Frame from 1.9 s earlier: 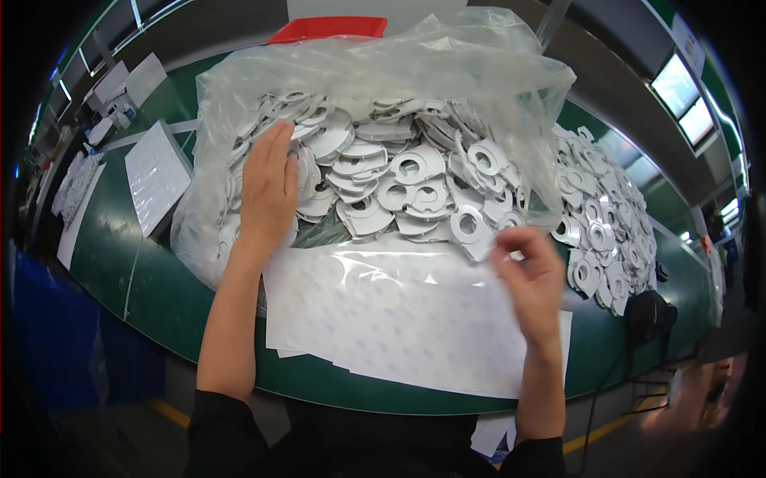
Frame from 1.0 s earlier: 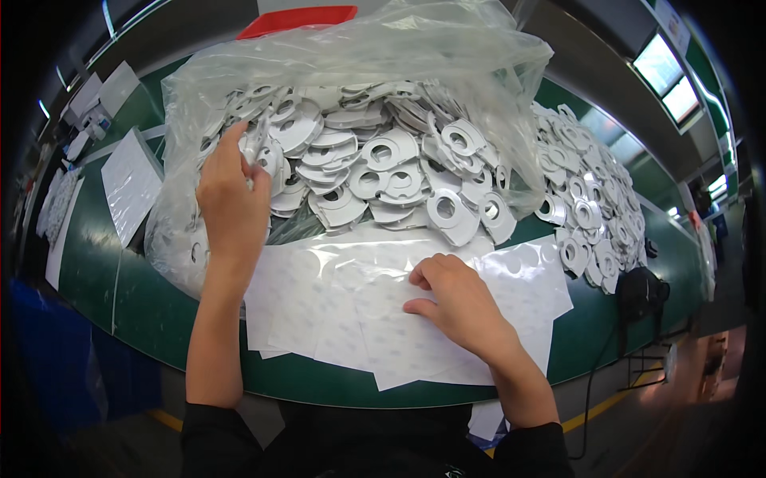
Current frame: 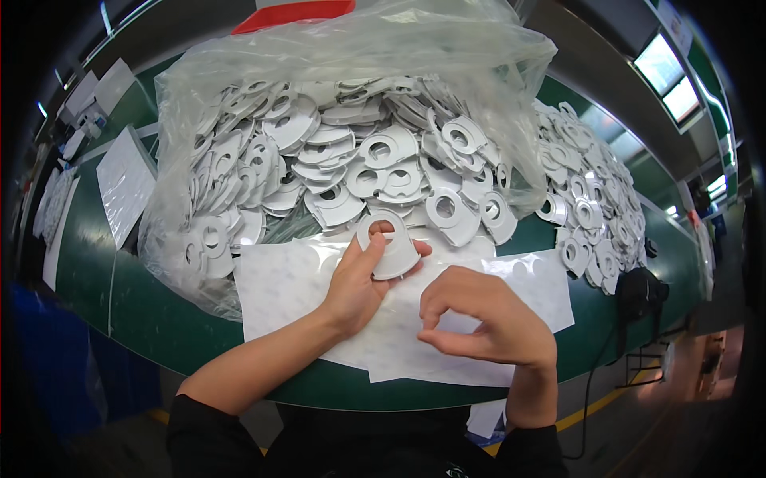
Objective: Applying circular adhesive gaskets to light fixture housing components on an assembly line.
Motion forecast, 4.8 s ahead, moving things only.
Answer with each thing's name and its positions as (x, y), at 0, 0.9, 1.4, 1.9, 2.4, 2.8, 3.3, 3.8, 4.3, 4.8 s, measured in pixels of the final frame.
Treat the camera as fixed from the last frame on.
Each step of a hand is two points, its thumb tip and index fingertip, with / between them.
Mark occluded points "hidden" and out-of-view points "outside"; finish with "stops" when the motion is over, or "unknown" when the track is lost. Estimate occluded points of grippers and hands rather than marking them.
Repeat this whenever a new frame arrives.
white plastic housing plate: (388, 245) (398, 263) (399, 264) (397, 263) (398, 265) (398, 264) (400, 268) (409, 279) stops
clear adhesive ring gasket: hidden (403, 248) (403, 250) (402, 249) (401, 250) (402, 250) (403, 254) (413, 265) (418, 271) (414, 274)
left hand: (373, 227)/(398, 228) (366, 226)/(417, 253) (367, 227)/(416, 255) (366, 227)/(417, 255) (403, 258)/(414, 260) (402, 260)/(413, 258) (405, 264)/(417, 262) (420, 280)/(428, 256) (426, 316)/(424, 244) (428, 320)/(429, 249)
right hand: (431, 332)/(438, 324) (426, 257)/(437, 221) (425, 257)/(437, 224) (424, 255)/(435, 228) (420, 260)/(430, 233) (435, 254)/(434, 230) (429, 252)/(428, 239) (429, 252)/(432, 250) (415, 274)/(443, 268) (435, 281)/(438, 263)

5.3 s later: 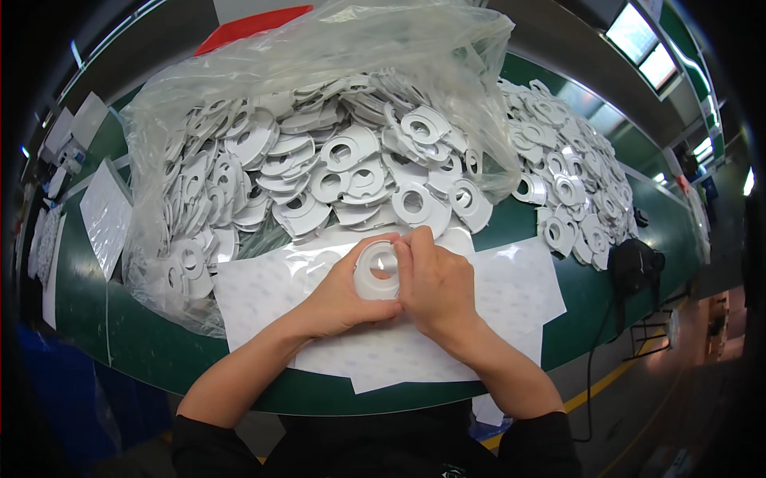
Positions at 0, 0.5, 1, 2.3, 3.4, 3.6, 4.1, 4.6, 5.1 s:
white plastic housing plate: (378, 271) (383, 275) (539, 143) hidden hidden hidden hidden hidden hidden
white plastic housing plate: hidden hidden hidden (268, 178) (376, 262) (373, 262) stops
clear adhesive ring gasket: hidden hidden hidden hidden (412, 222) (373, 244) (371, 253) stops
left hand: (402, 309)/(399, 242) (403, 313)/(401, 246) (310, 211)/(302, 174) (269, 201)/(258, 203) (350, 231)/(388, 226) (335, 226)/(394, 233) (340, 228)/(394, 248) stops
right hand: (403, 246)/(411, 248) (423, 219)/(422, 223) (559, 183)/(546, 169) (376, 342)/(368, 317) (434, 239)/(451, 222) (402, 241)/(409, 227) (393, 249)/(402, 236) (392, 250)/(401, 240) (391, 256)/(401, 245)

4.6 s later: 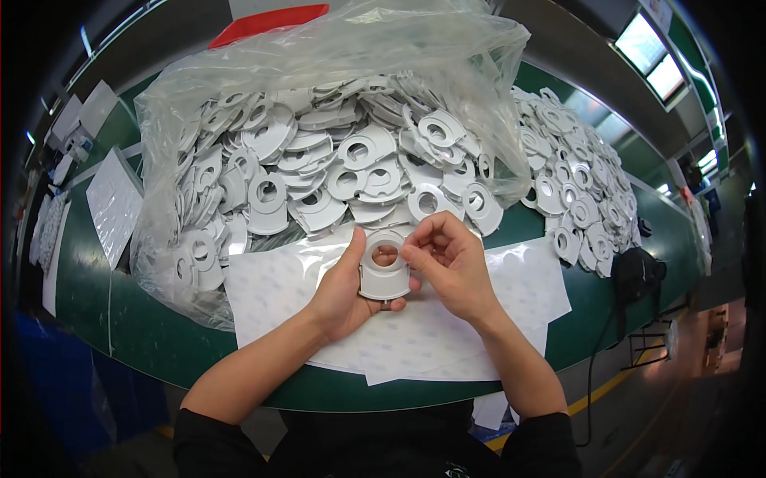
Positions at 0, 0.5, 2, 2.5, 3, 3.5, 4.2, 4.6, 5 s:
white plastic housing plate: (384, 264) (384, 264) (396, 282) (397, 292) (394, 289) (392, 287) (394, 277) stops
clear adhesive ring gasket: (384, 252) (385, 252) (399, 269) (404, 276) (402, 275) (399, 274) (399, 263) stops
left hand: (355, 227)/(406, 250) (356, 226)/(406, 250) (396, 259)/(403, 237) (368, 229)/(404, 241) (364, 220)/(411, 247) (363, 219)/(415, 249) (358, 225)/(417, 239) (363, 232)/(411, 234) (367, 233)/(409, 232)
right hand: (406, 250)/(415, 240) (405, 255)/(415, 245) (414, 253)/(415, 255) (398, 267)/(434, 269) (413, 290)/(435, 271) (424, 265)/(428, 266) (402, 258)/(396, 255) (401, 257)/(395, 258) (394, 263)/(392, 256)

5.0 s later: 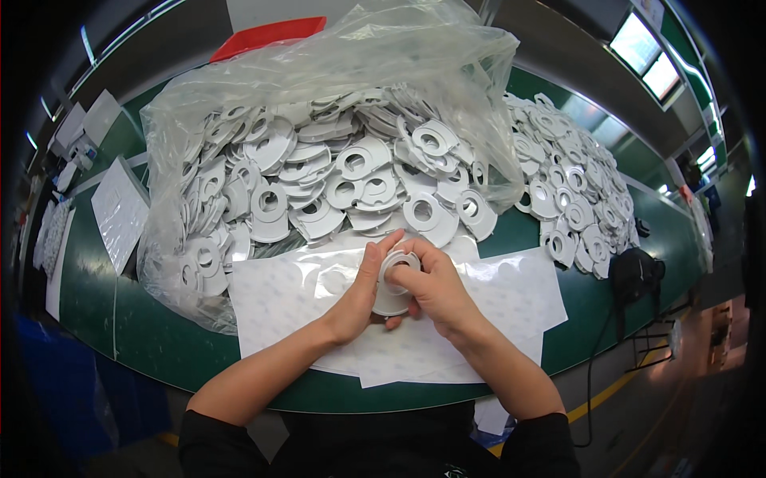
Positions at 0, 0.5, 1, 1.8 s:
white plastic housing plate: (395, 283) (389, 282) (532, 149) hidden
white gasket backing sheet: (451, 305) (451, 305) (451, 305) (433, 313)
left hand: (364, 240)/(405, 239) (351, 227)/(402, 237) (327, 218)/(312, 199) (340, 219)/(364, 227)
right hand: (391, 268)/(389, 262) (395, 283)/(392, 260) (546, 193)/(533, 176) (388, 367)/(378, 348)

